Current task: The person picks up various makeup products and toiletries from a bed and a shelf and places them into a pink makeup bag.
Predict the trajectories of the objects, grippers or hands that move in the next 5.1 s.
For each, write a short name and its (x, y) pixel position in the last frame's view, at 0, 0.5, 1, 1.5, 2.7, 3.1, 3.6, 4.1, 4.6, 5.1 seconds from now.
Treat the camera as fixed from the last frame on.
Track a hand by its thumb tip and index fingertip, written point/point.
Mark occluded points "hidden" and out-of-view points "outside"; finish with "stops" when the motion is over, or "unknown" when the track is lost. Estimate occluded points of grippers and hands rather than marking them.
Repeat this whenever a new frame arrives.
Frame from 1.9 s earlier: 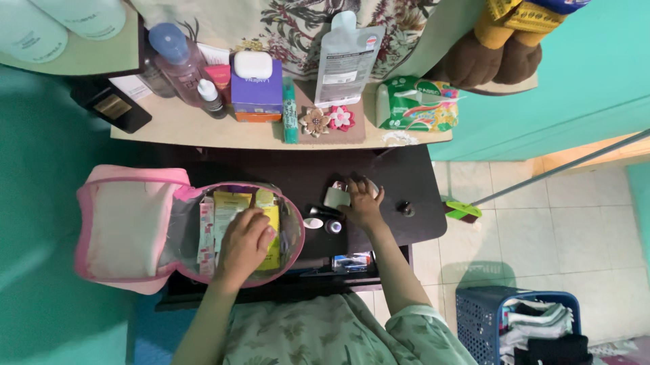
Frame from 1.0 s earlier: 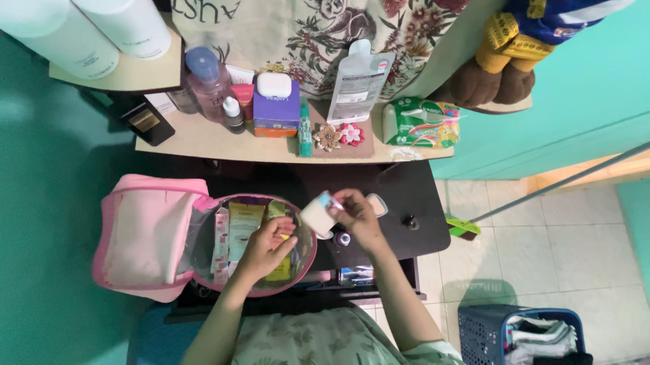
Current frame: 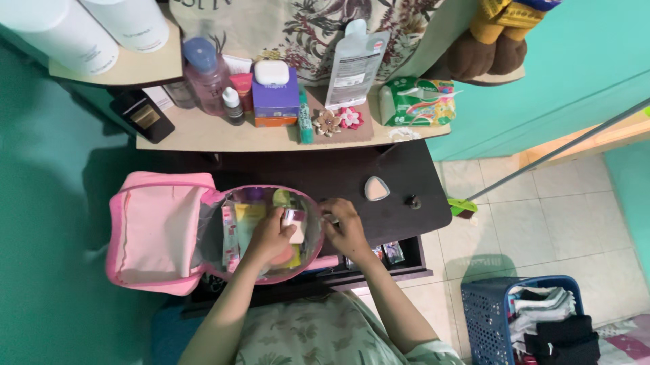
cream foundation bottle with silver cap: (295, 225) (290, 218) (277, 225) (274, 229) hidden hidden (296, 204) (276, 206) stops
rounded triangular peach compact: (376, 189) (376, 189) (357, 196) (352, 201) (282, 213) (286, 211) (277, 212) (268, 213) stops
small white bottle: (321, 210) (321, 210) (321, 210) (321, 210) (321, 210) (321, 210) (321, 210) (347, 190) (368, 187) (256, 211)
left hand: (294, 225)/(287, 213) (287, 217)/(282, 209) (274, 217)/(261, 199) (271, 217)/(270, 212) (276, 224)/(273, 211) (280, 229)/(276, 213) (300, 214)/(297, 204) (312, 207)/(318, 188) (340, 197)/(333, 175) (266, 202)/(253, 185)
right hand: (326, 222)/(322, 207) (332, 220)/(328, 210) (356, 215)/(358, 201) (344, 218)/(357, 195) (287, 236)/(291, 211) (292, 232)/(291, 211) (349, 201)/(343, 192) (351, 213)/(347, 201) (338, 207)/(333, 188) (293, 218)/(287, 191)

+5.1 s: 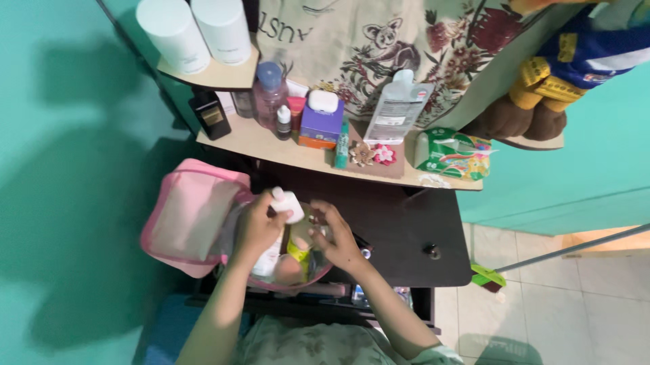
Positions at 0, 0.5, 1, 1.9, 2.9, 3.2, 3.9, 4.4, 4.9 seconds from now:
small white bottle: (287, 206) (232, 146) (228, 133) (235, 99) stops
purple dropper bottle: (365, 253) (365, 253) (365, 253) (365, 253) (338, 236) (344, 228) (305, 225) (294, 211) (226, 127)
slim black cosmetic tube: (362, 241) (362, 241) (362, 241) (362, 241) (362, 241) (362, 241) (362, 241) (362, 241) (333, 239)
left hand: (291, 213)/(282, 195) (249, 156)/(238, 139) (244, 153)/(234, 142) (238, 151)/(231, 135) (340, 239)/(343, 228) (344, 230)/(342, 217) (294, 225)/(301, 215) (289, 214)/(292, 203) (232, 140)/(214, 121)
right hand: (312, 231)/(311, 205) (279, 223)/(275, 196) (251, 193)/(246, 158) (241, 179)/(237, 143) (339, 248)/(340, 232) (345, 235)/(345, 223) (314, 218)/(309, 213) (308, 212)/(307, 200) (305, 197)/(303, 190)

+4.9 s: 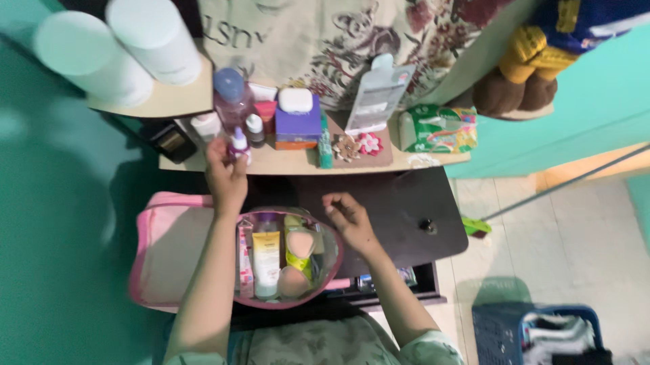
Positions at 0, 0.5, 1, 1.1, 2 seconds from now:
purple dropper bottle: (239, 146) (214, 148) (242, 162) stops
slim black cosmetic tube: (345, 239) (330, 240) (336, 217) (330, 216) (252, 130)
left hand: (245, 158)/(224, 141) (222, 156)/(204, 144) (328, 229)/(323, 216) (336, 231)/(329, 218) (262, 140)/(249, 137)
right hand: (329, 209)/(325, 201) (338, 249)/(340, 234) (339, 229)/(332, 216) (337, 229)/(329, 213) (328, 216)/(323, 207)

